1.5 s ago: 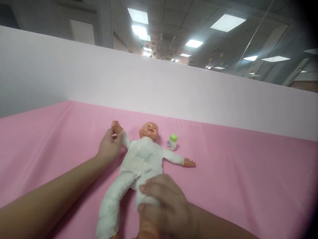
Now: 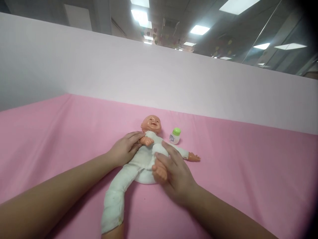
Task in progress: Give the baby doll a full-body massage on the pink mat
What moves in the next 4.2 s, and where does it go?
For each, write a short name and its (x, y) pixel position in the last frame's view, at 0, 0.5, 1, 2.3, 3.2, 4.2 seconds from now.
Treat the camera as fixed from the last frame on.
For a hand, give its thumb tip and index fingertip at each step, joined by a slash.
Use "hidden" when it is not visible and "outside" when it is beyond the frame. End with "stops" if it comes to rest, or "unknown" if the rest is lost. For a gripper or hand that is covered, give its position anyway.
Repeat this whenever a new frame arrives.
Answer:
left hand: (141, 144)/(146, 136) (123, 127)/(122, 129) (127, 129)/(125, 126) (128, 131)/(124, 123) (125, 129)/(124, 130) (139, 142)/(140, 132)
right hand: (157, 174)/(155, 158) (149, 204)/(148, 185) (146, 226)/(143, 210) (136, 236)/(129, 215) (142, 232)/(137, 209) (156, 174)/(153, 158)

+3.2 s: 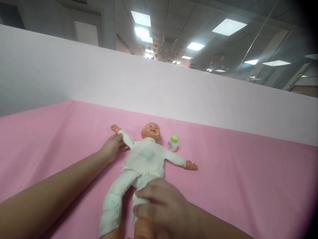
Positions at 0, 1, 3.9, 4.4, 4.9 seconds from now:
baby doll with white cloth body: (145, 159) (145, 158) (143, 168) (160, 167) (150, 156)
left hand: (125, 135)/(125, 136) (139, 148)/(140, 138) unknown
right hand: (141, 237)/(136, 213) (155, 180)/(152, 164) (167, 161)/(164, 152) (171, 163)/(171, 163) (169, 160)/(165, 155)

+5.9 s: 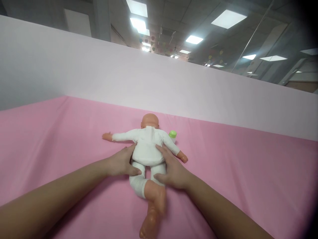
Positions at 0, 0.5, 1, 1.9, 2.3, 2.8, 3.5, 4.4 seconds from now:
baby doll with white cloth body: (148, 149) (148, 149) (149, 150) (149, 157) (150, 162) (148, 162) (149, 164) (150, 161)
left hand: (142, 173)/(147, 150) (137, 175)/(146, 145) (147, 170)/(149, 162) (144, 165)/(147, 166) (145, 166)/(148, 166) (144, 160)/(146, 156) (146, 163)/(152, 150) (148, 164)/(149, 143)
right hand: (157, 177)/(157, 145) (159, 174)/(158, 146) (153, 172)/(151, 162) (154, 171)/(150, 162) (153, 173)/(149, 163) (153, 170)/(151, 160) (152, 169)/(150, 153) (155, 165)/(155, 146)

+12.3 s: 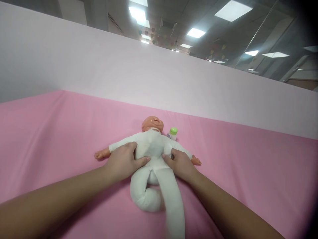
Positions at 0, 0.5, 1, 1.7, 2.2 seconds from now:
baby doll with white cloth body: (153, 153) (153, 153) (151, 153) (152, 151) (148, 163)
left hand: (148, 158)/(139, 155) (151, 191)/(146, 148) (131, 202)/(143, 149) (148, 185)/(146, 148) (141, 195)/(145, 162)
right hand: (162, 154)/(167, 160) (157, 178)/(155, 154) (162, 182)/(157, 152) (159, 161)/(162, 153) (156, 174)/(159, 169)

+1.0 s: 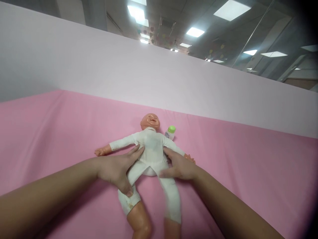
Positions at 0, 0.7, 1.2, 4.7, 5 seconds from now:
baby doll with white cloth body: (150, 151) (151, 149) (147, 160) (146, 163) (146, 163)
left hand: (129, 196)/(141, 146) (146, 180)/(145, 145) (139, 189)/(143, 158) unknown
right hand: (159, 176)/(155, 148) (156, 157)/(160, 150) (153, 169)/(156, 165) unknown

